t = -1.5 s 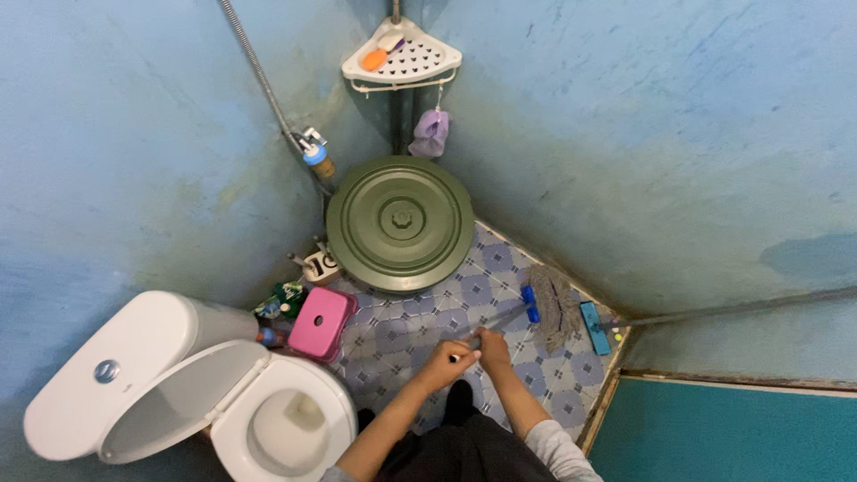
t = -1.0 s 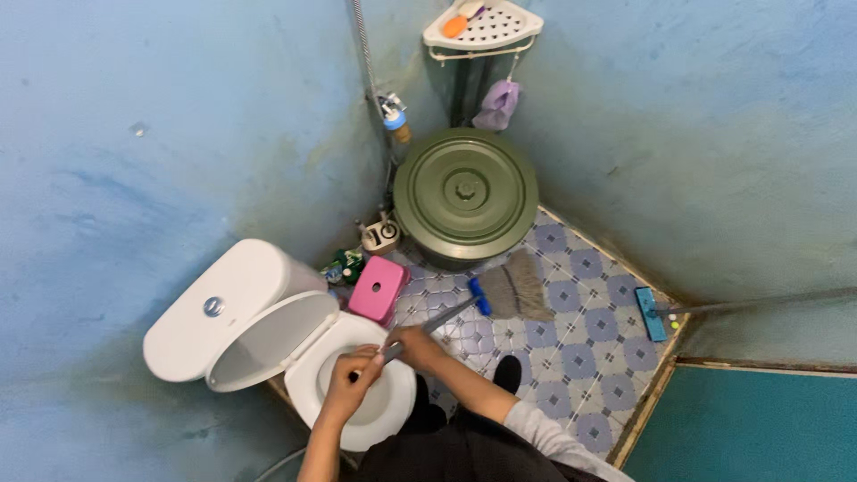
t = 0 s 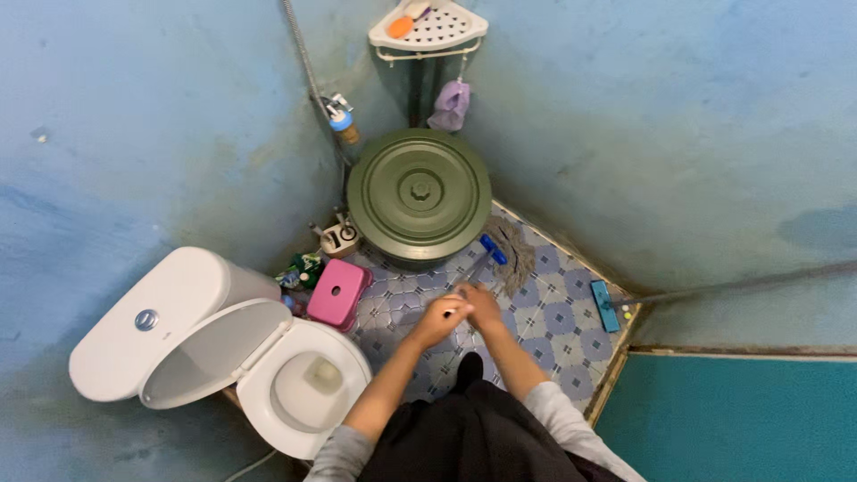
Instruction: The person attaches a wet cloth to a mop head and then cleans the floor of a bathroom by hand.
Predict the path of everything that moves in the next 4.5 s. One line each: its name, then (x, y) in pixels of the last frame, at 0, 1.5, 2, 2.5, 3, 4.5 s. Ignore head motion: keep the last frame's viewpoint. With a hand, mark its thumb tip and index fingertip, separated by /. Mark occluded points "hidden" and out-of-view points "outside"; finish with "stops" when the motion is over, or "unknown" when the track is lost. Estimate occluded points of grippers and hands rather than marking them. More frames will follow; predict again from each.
string mop with blue clamp and grey handle: (493, 252) (543, 323) (554, 252) (559, 194) (558, 260) (626, 265)
left hand: (469, 309)/(462, 315) (510, 425)/(515, 421) (539, 359)/(550, 350) (574, 281)/(585, 266) (576, 387)/(582, 377) (592, 368)/(602, 367)
right hand: (458, 304)/(458, 290) outside (617, 377)/(607, 364) (612, 274)/(611, 271) (628, 414)/(606, 427) (641, 400)/(617, 410)

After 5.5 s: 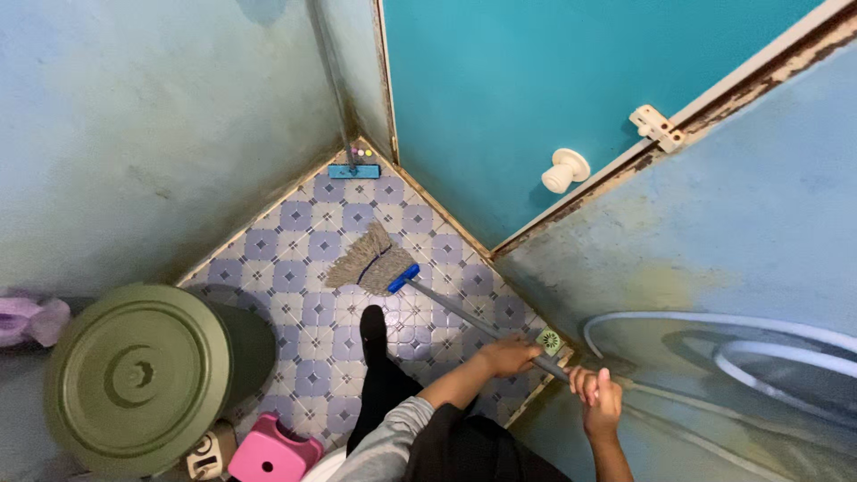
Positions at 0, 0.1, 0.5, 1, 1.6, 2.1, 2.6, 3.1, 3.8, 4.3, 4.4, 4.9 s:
string mop with blue clamp and grey handle: (404, 278) (405, 273) (354, 238) (300, 201) (424, 264) (464, 287) (419, 200) (414, 192) (522, 304) (473, 236) (456, 220) (400, 158)
left hand: (536, 368)/(540, 360) (535, 363)/(539, 356) (474, 338)/(481, 328) (378, 285)/(386, 273) (528, 366)/(534, 355) (555, 433)/(557, 428) (490, 306)/(493, 297) (478, 301)/(486, 293) (605, 449)/(606, 442) (553, 366)/(553, 363) (535, 339)/(545, 331) (425, 221)/(438, 197)
right hand: (608, 371)/(594, 401) (604, 368)/(588, 399) (537, 338)/(518, 364) (401, 283)/(399, 310) (581, 375)/(571, 402) (638, 474)/outside (536, 317)/(517, 339) (518, 314)/(502, 336) outside (633, 399)/(606, 420) (598, 353)/(573, 377) (402, 228)/(412, 208)

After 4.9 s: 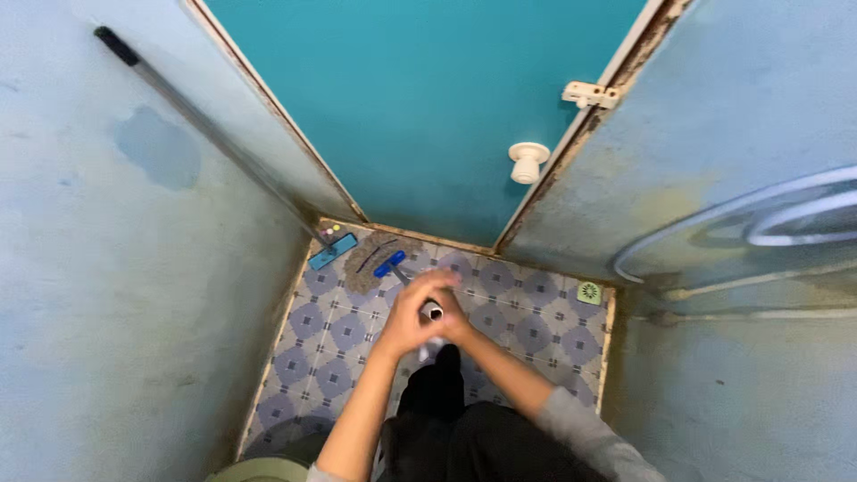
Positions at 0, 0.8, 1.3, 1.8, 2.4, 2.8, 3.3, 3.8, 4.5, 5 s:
string mop with blue clamp and grey handle: (391, 265) (498, 292) (639, 340) (538, 325) (446, 304) (545, 303) (568, 324) (444, 308) (561, 308) (529, 316)
left hand: (449, 320)/(450, 292) (484, 356)/(466, 367) (542, 346)/(535, 360) (405, 349)/(406, 368) (279, 348)/(287, 380) (410, 324)/(422, 346) (464, 324)/(466, 351) (285, 365)/(297, 396) (443, 316)/(443, 344) (418, 331)/(420, 361)
right hand: (420, 322)/(420, 298) (448, 344)/(450, 338) (533, 352)/(534, 345) (423, 359)/(421, 347) (334, 363)/(335, 354) (440, 346)/(438, 335) (472, 346)/(470, 336) (341, 374)/(345, 367) (465, 339)/(466, 333) (437, 347)/(437, 344)

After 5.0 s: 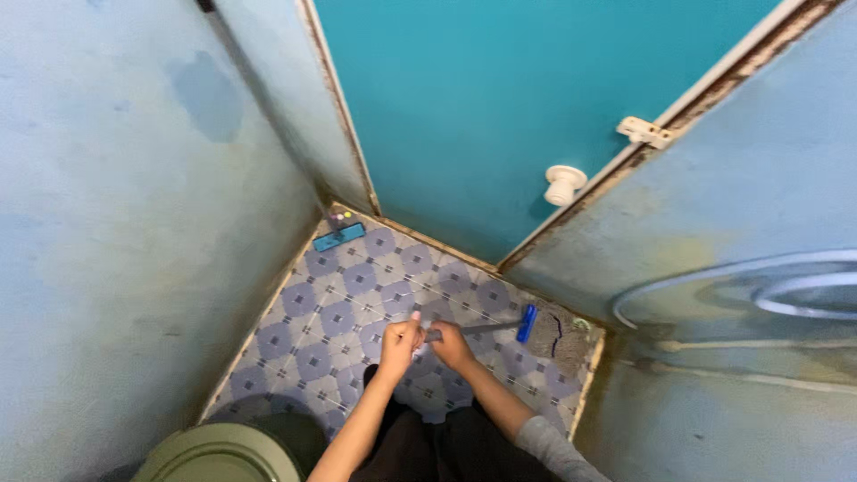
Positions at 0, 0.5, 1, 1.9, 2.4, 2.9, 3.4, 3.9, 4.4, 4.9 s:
string mop with blue clamp and grey handle: (525, 323) (420, 306) (490, 318) (498, 319) (355, 280) (435, 297) (580, 360) (473, 317) (344, 278) (469, 312)
left hand: (415, 316)/(412, 345) (275, 328)/(278, 363) (357, 316)/(357, 347) (385, 330)/(386, 359) (264, 351)/(267, 384) (338, 325)/(337, 360) (471, 344)/(471, 370) (396, 330)/(380, 359) (366, 373)/(344, 373) (412, 369)/(390, 365)
right hand: (429, 336)/(429, 333) (319, 351)/(326, 342) (388, 341)/(393, 336) (406, 349)/(403, 339) (293, 356)/(291, 345) (358, 341)/(360, 335) (474, 366)/(478, 367) (397, 345)/(399, 338) (334, 332)/(345, 329) (399, 338)/(410, 332)

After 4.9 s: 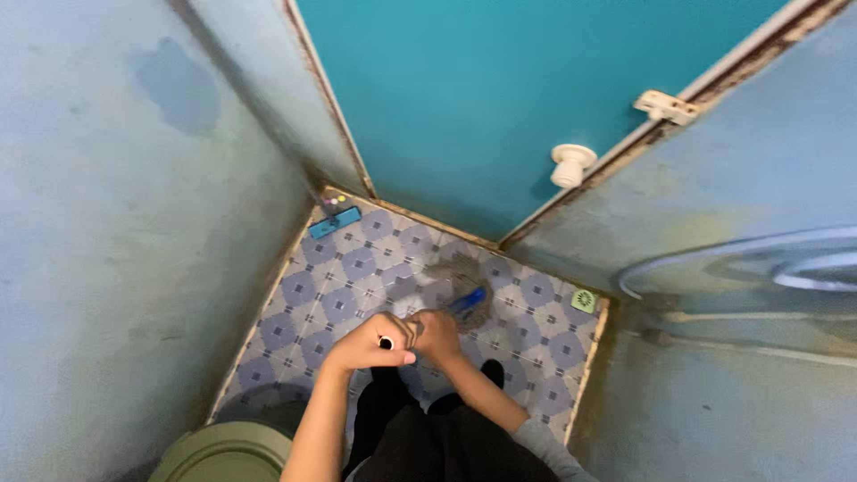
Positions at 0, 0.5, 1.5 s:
string mop with blue clamp and grey handle: (466, 301) (560, 346) (394, 287)
left hand: (412, 363)/(389, 360) (472, 335)/(450, 353) (352, 391)/(323, 388)
right hand: (398, 332)/(409, 325) (466, 340)/(471, 341) (342, 348)/(349, 337)

